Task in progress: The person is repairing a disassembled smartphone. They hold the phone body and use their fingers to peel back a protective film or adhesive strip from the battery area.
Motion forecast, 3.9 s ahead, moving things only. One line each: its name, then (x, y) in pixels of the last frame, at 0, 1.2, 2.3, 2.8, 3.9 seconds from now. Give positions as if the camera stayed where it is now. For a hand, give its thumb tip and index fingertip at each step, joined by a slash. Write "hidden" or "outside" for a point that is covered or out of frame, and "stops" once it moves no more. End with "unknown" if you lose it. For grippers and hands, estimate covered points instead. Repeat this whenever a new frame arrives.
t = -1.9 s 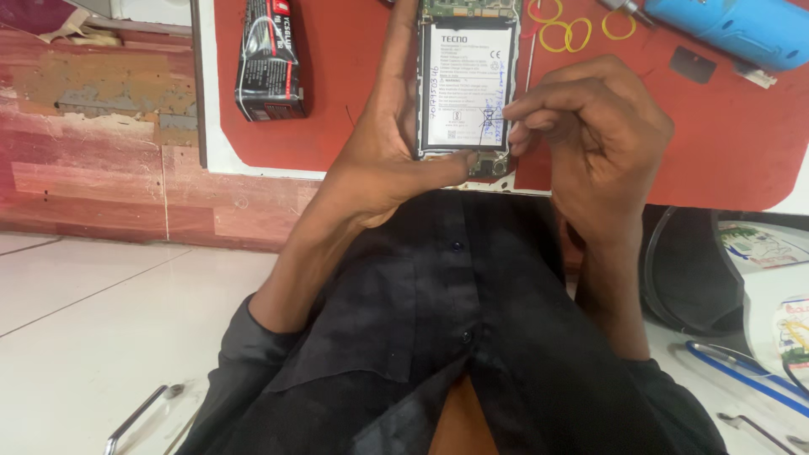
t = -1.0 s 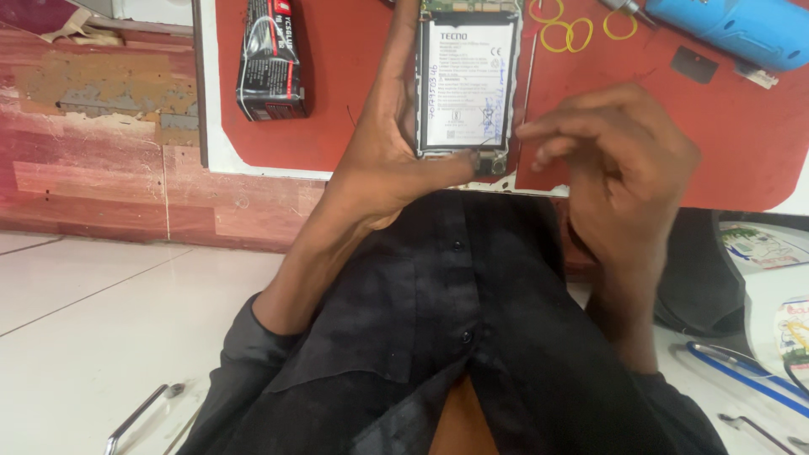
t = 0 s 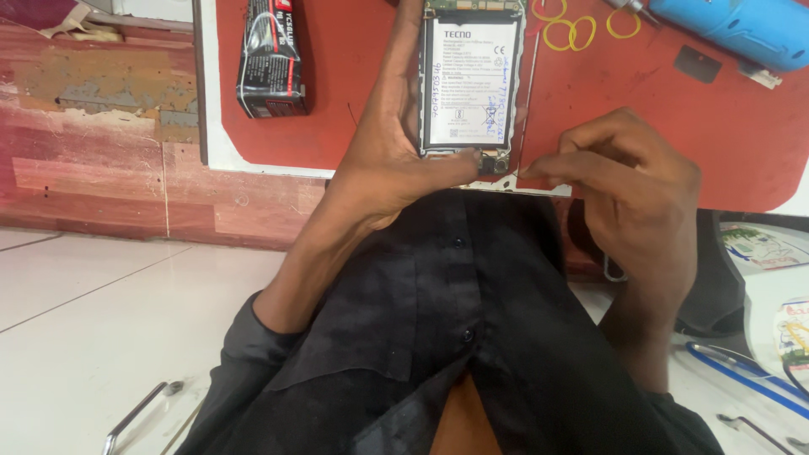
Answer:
left hand: (467, 170)/(416, 6) (478, 166)/(419, 1) (484, 165)/outside (484, 168)/(419, 7) (472, 168)/(428, 7)
right hand: (587, 160)/(552, 160) (515, 163)/(522, 139) (513, 175)/(521, 161) (507, 156)/(519, 130) (500, 150)/(505, 140)

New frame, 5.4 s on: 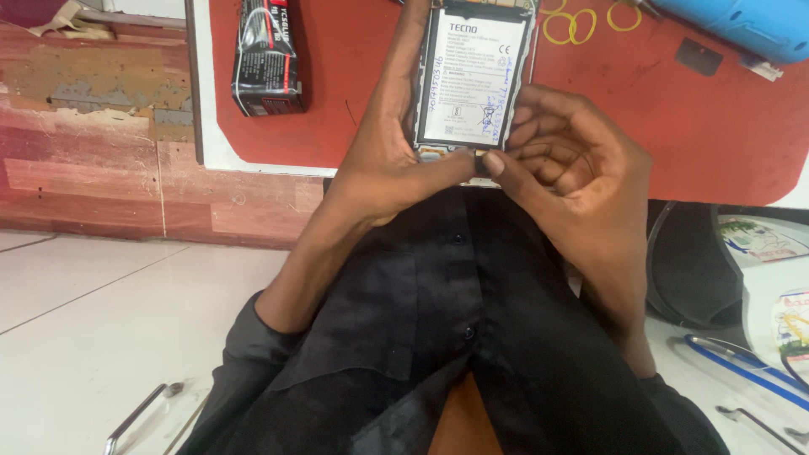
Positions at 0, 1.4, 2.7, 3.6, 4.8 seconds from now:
opened Tecno smartphone body: (474, 52) outside (418, 4) (427, 29) (423, 26)
left hand: (475, 161)/outside (469, 108)/outside (470, 102)/outside (464, 118)/outside (476, 114)/outside
right hand: (491, 161)/(515, 93) (547, 70)/(550, 56) (504, 119)/(525, 46) (506, 109)/(504, 87) (509, 110)/(512, 93)

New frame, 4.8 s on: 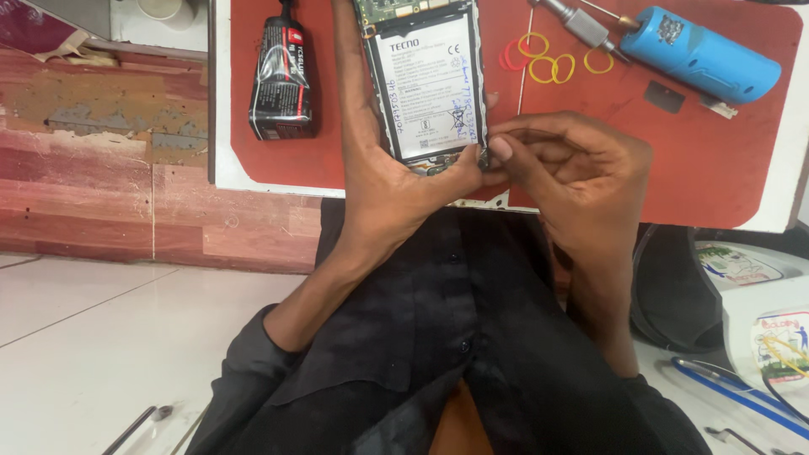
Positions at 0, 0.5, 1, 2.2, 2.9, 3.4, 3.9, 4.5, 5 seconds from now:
opened Tecno smartphone body: (425, 63) (419, 64) (417, 66) (423, 71) (430, 71) (423, 68) (390, 61) (437, 104) (438, 113)
left hand: (473, 143)/(344, 7) (472, 148)/(365, 5) (479, 147)/(362, 6) (473, 158)/(367, 24) (470, 158)/(368, 14) (474, 150)/(370, 18) (464, 115)/(274, 48) (458, 127)/(344, 7) (473, 131)/outside
right hand: (503, 140)/(505, 124) (495, 139)/(495, 116) (488, 136)/(490, 116) (470, 114)/(475, 100) (476, 112)/(480, 94) (500, 120)/(497, 78) (491, 135)/(481, 104) (550, 124)/(528, 96) (559, 125)/(538, 99)

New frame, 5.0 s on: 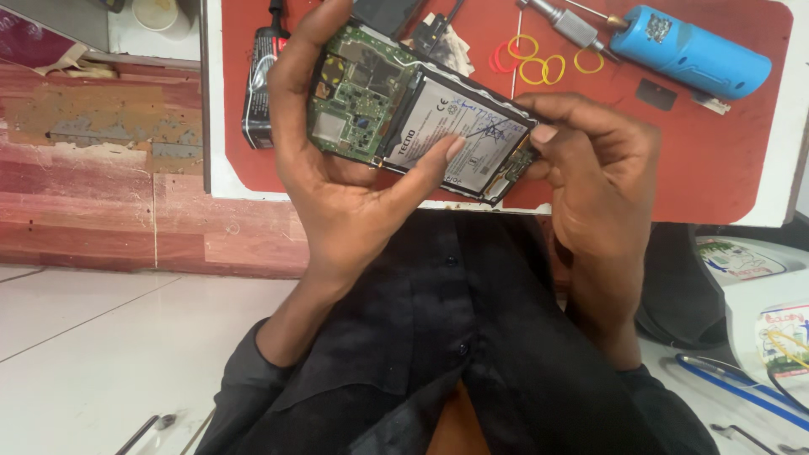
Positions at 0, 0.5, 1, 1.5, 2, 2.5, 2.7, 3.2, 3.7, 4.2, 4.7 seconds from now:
opened Tecno smartphone body: (425, 118) (452, 130) (458, 138) (462, 134) (461, 138) (478, 142) (523, 124) (525, 109) stops
left hand: (459, 134)/(332, 8) (446, 124)/(410, 71) (496, 150)/(515, 116) (500, 151)/(523, 107) (493, 144)/(521, 107) (531, 102)/(528, 72) (554, 71)/(560, 57) (541, 37)/(557, 8) (539, 28)/(544, 6) (536, 32)/(534, 3) (536, 33)/(543, 3)
right hand: (546, 125)/(525, 101) (561, 116)/(543, 107) (557, 119)/(536, 111) (552, 102)/(578, 49) (546, 103)/(570, 53) (556, 105)/(599, 45) (604, 53)/outside (591, 48)/outside (589, 41)/outside (585, 34)/outside (575, 38)/outside

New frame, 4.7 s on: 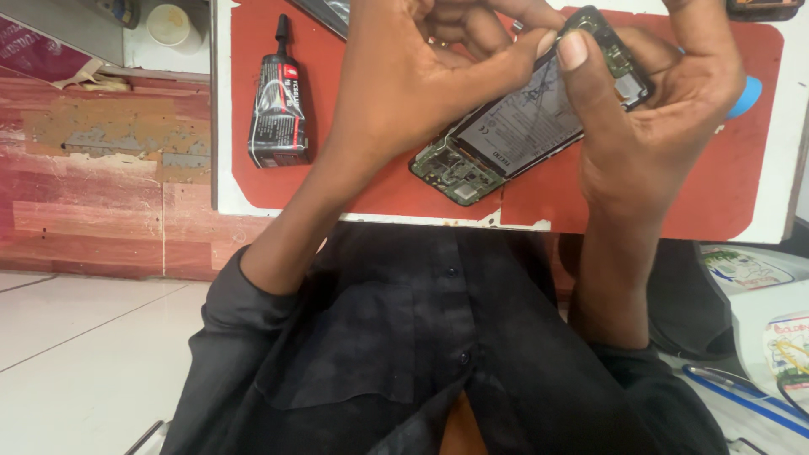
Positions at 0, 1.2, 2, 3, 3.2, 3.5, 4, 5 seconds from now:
left hand: (534, 41)/(541, 12) (533, 58)/(529, 35) (492, 91)/(531, 48) (521, 39)/(523, 13) (520, 41)/(519, 23) (529, 36)/(518, 16) (520, 41)/(521, 20) (541, 41)/(533, 17)

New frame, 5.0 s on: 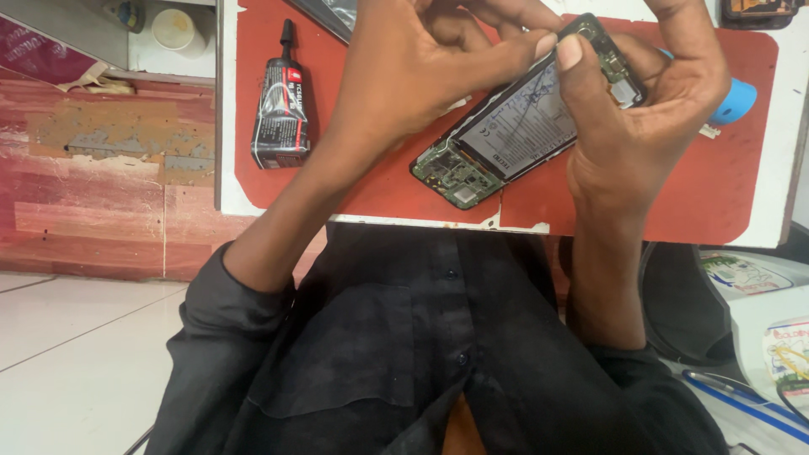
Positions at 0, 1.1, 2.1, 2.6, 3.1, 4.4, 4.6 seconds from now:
opened Tecno smartphone body: (520, 118) (520, 117) (518, 116) (517, 114) (517, 115) (536, 123) (535, 125)
left hand: (545, 43)/(537, 19) (538, 45)/(532, 23) (533, 42)/(542, 17) (523, 47)/(542, 20) (523, 48)/(529, 20) (543, 100)/(550, 60) (548, 104)/(552, 69)
right hand: (568, 49)/outside (570, 49)/outside (564, 45)/outside (564, 45)/outside (569, 48)/outside (595, 67)/(636, 4) (593, 69)/(621, 12)

